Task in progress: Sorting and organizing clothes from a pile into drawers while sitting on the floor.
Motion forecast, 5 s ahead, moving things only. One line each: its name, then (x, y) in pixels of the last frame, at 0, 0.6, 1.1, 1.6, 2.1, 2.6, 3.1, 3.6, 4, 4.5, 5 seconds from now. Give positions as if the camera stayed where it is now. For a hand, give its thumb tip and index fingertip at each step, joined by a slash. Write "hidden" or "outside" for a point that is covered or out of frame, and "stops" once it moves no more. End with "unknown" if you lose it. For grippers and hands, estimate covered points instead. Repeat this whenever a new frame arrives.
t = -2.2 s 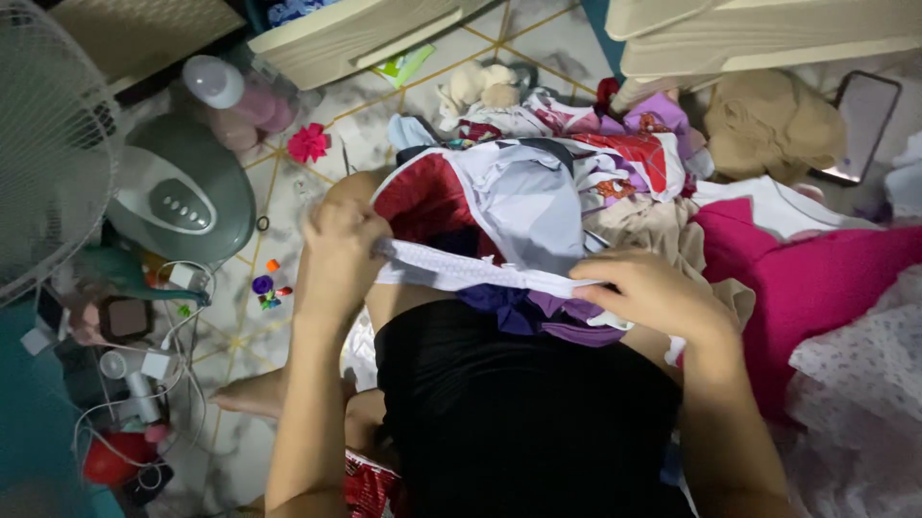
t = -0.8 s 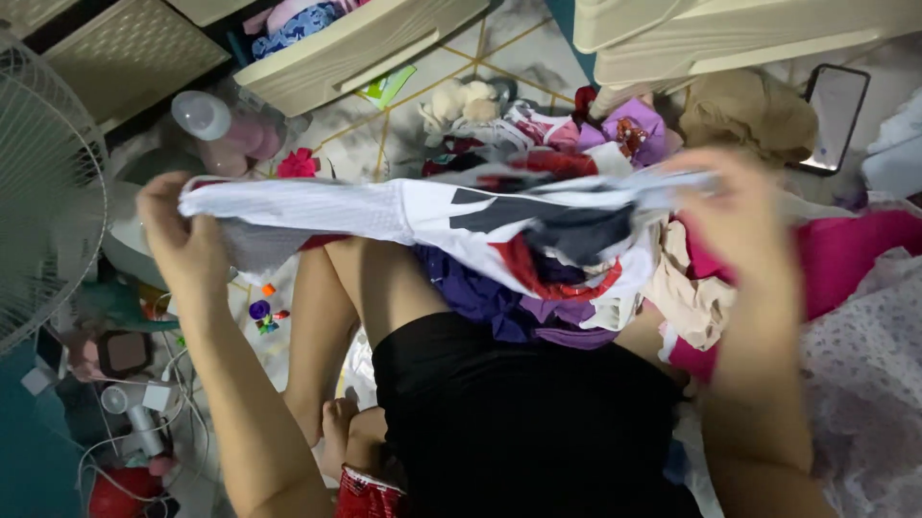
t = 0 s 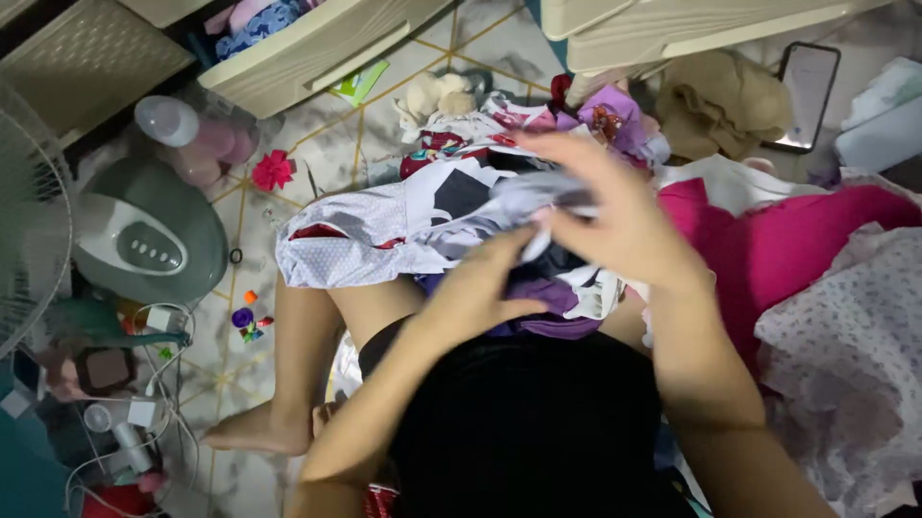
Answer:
black, white and red hooded costume: (439, 230) (451, 250) (470, 251) (493, 206) (494, 206) (482, 209) (484, 204) (499, 203) (476, 217) (503, 229) (499, 238)
left hand: (543, 300)/(536, 234) (441, 219)/(466, 230) (395, 226)/(419, 209) (490, 237)/(484, 235) (502, 247)/(491, 249) (481, 206)/(458, 162) (520, 251)/(520, 240) (541, 261)/(483, 186) (443, 190)/(451, 174) (475, 235)/(469, 194) (487, 247)/(471, 226)
right hand: (549, 196)/(543, 146) (517, 252)/(491, 209) (578, 221)/(529, 151) (498, 231)/(482, 224) (475, 221)/(472, 179) (505, 244)/(504, 226) (516, 225)/(512, 202) (522, 250)/(519, 226) (512, 254)/(520, 234) (525, 225)/(530, 197) (513, 246)/(518, 220)

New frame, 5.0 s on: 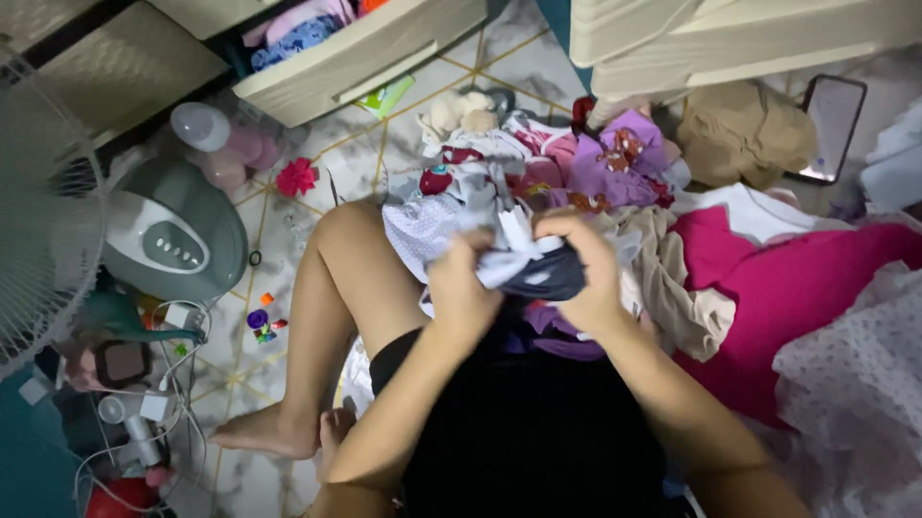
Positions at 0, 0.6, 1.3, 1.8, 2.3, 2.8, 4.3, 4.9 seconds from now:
left hand: (498, 260)/(484, 239) (532, 287)/(511, 242) (489, 274)/(483, 234) (533, 282)/(509, 251) (489, 256)/(501, 233) (492, 255)/(490, 223) (531, 270)/(494, 175) (510, 246)/(485, 189)
right hand: (525, 261)/(531, 236) (538, 243)/(558, 224) (523, 266)/(519, 241) (536, 245)/(547, 238) (531, 300)/(522, 247) (526, 252)/(529, 222) (546, 251)/(546, 238) (580, 234)/(585, 228)

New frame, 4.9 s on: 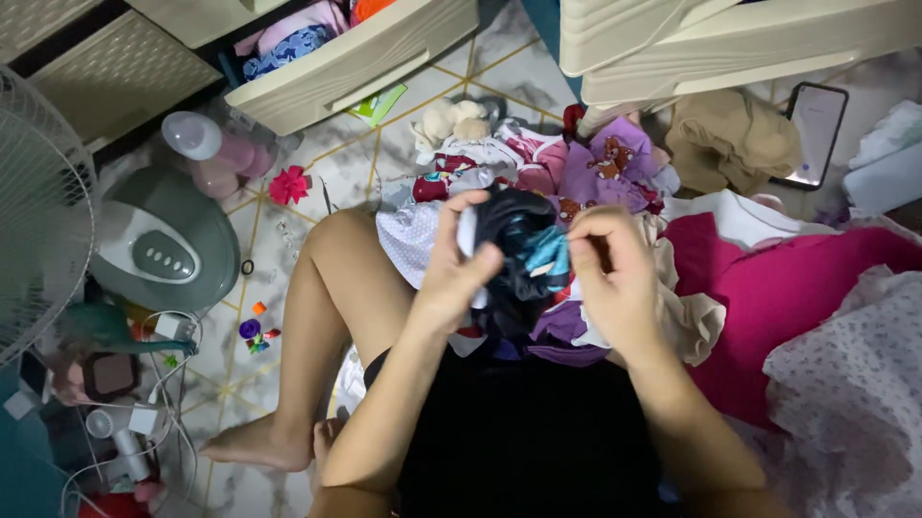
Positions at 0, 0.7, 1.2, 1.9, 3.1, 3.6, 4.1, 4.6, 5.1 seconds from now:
black, white and red hooded costume: (504, 252) (508, 235) (474, 250) (487, 236) (487, 257) (501, 236) (483, 281) (519, 285) (535, 306)
beige hair tie: (540, 269) (553, 236) (725, 174) (542, 242) hidden (259, 244) stops
left hand: (504, 251)/(479, 195) (525, 245)/(475, 201) (417, 214)/(380, 180) (530, 248)/(533, 246) (480, 258)/(463, 208) (404, 197)/(388, 197) (463, 326)/(462, 253) (464, 247)/(460, 197) (438, 231)/(521, 184)
right hand: (573, 239)/(578, 234) (539, 252)/(552, 230) (730, 196)/(719, 210) (551, 246)/(551, 231) (543, 221)/(541, 193) (921, 197)/outside (529, 289)/(518, 214) (647, 401)/(601, 376) (600, 212)/(597, 209)

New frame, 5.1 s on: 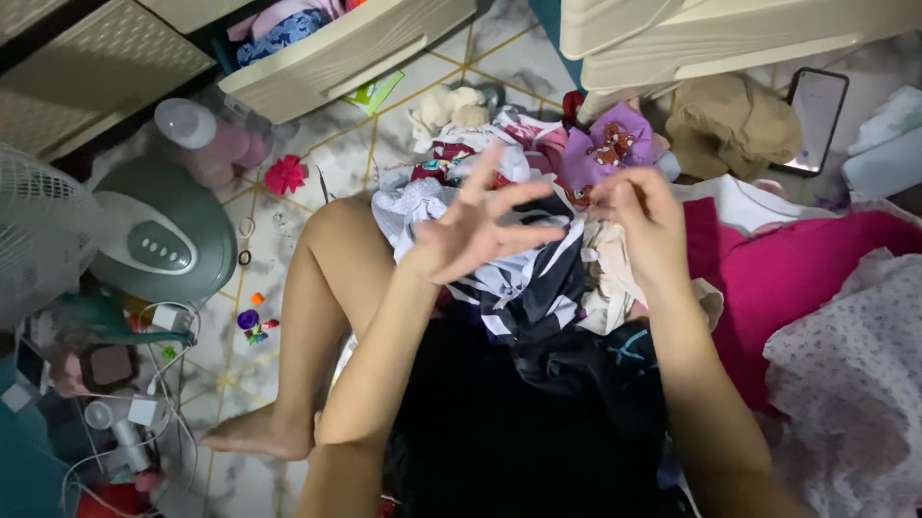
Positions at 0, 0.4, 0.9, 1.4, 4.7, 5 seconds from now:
black, white and red hooded costume: (526, 288) (514, 269) (468, 239) (489, 205) (523, 209) (506, 218)
left hand: (428, 212)/(513, 165) (511, 239)/(518, 226) (435, 241)/(444, 222) (404, 267)/(414, 249) (353, 231)/(338, 195) (387, 317)/(384, 279)
right hand: (595, 196)/(592, 194) (521, 241)/(518, 223) (548, 242)/(559, 193) (695, 166)/(700, 170) (796, 185)/(841, 172) (555, 302)/(576, 265)

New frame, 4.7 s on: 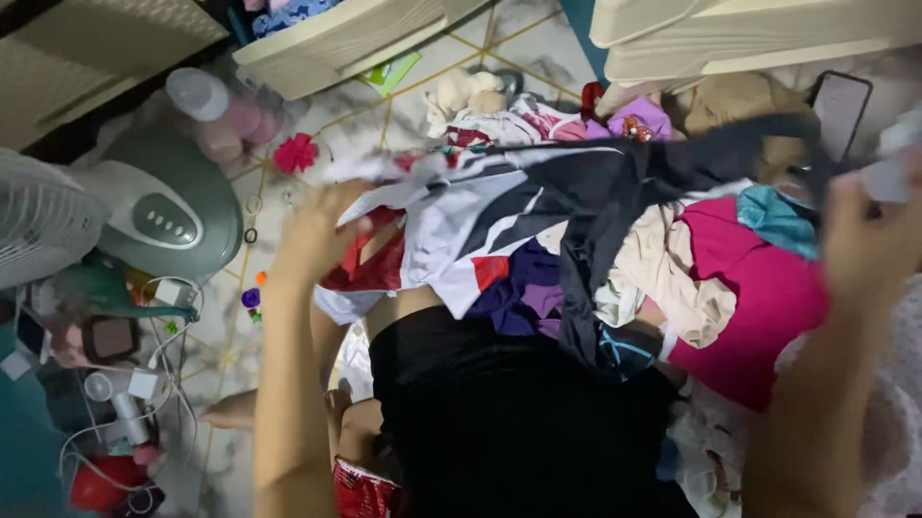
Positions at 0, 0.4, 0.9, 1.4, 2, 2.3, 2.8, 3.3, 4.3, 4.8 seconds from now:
black, white and red hooded costume: (540, 209) (520, 217) (543, 260) (540, 275) (517, 275) (530, 257) (537, 234) (520, 238) (494, 234) (492, 231)
left hand: (363, 224)/(349, 187) (393, 311)/(392, 273) (282, 314)/(281, 313) (356, 285)/(353, 263) (448, 243)/(440, 216) (391, 195)/(392, 192) (450, 224)/(445, 217) (574, 264)/(567, 254) (546, 257)/(543, 258) (544, 251)/(544, 253)
right hand: (815, 195)/(862, 183) (564, 303)/(587, 266) (830, 212)/(833, 199) unknown

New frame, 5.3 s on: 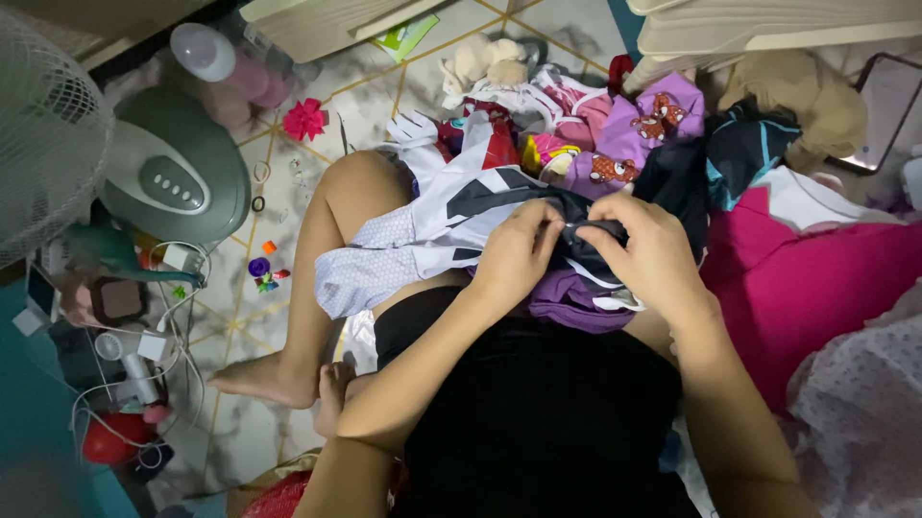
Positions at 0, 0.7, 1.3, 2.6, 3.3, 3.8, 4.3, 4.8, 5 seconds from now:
black, white and red hooded costume: (519, 204) (521, 228) (507, 237) (508, 224) (510, 227) (513, 227) stops
left hand: (560, 224)/(551, 218) (455, 245)/(460, 232) (378, 260)/(380, 249) (411, 284)/(394, 275) (421, 277)/(409, 265) (417, 263)/(420, 262) (408, 258)/(412, 255) (421, 262)/(416, 259) (394, 258)/(391, 260)
right hand: (581, 233)/(595, 214) (629, 243)/(638, 242) (640, 263)/(648, 257) (424, 268)/(427, 257) (422, 257)/(424, 254) (422, 262)/(434, 247) (436, 256)/(450, 242) (433, 267)/(437, 247) (446, 254)/(454, 249)

